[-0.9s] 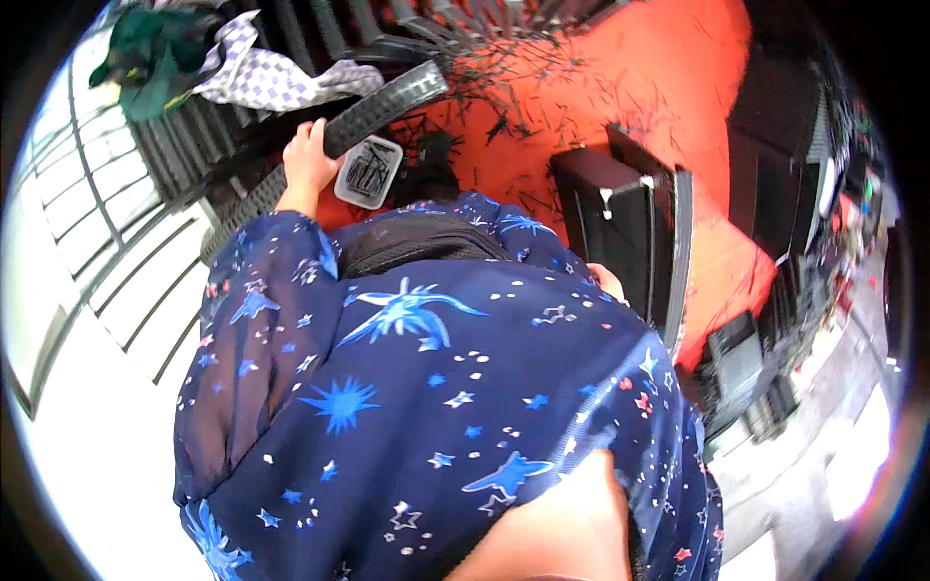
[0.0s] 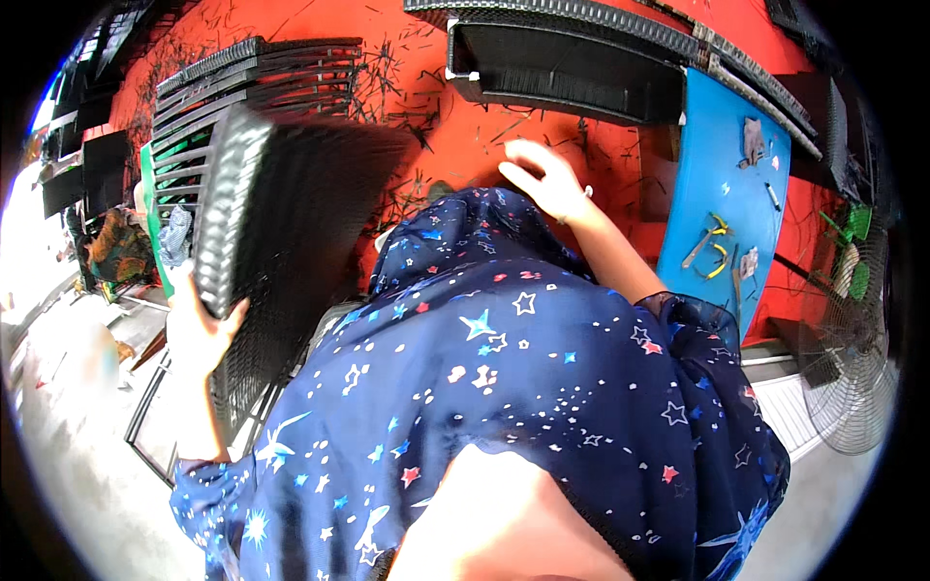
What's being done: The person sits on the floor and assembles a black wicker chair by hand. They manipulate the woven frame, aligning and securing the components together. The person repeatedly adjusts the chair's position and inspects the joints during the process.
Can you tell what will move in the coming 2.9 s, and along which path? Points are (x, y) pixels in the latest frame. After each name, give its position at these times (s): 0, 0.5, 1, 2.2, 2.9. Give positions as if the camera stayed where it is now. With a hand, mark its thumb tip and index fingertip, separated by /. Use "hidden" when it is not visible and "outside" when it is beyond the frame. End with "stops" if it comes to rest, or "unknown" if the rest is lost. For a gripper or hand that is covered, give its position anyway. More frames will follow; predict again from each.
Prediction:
black woven wicker chair panel: (283, 240) (461, 172) (498, 172) (463, 188) (452, 185)
left hand: (241, 302)/(199, 268) (436, 191)/(445, 146) (520, 197)/(543, 164) (449, 132)/(433, 132) (443, 135)/(432, 141)
right hand: (505, 174)/(512, 152) (595, 189)/(612, 177) (646, 238)/(653, 224) (538, 165)/(552, 187) (472, 151)/(491, 167)

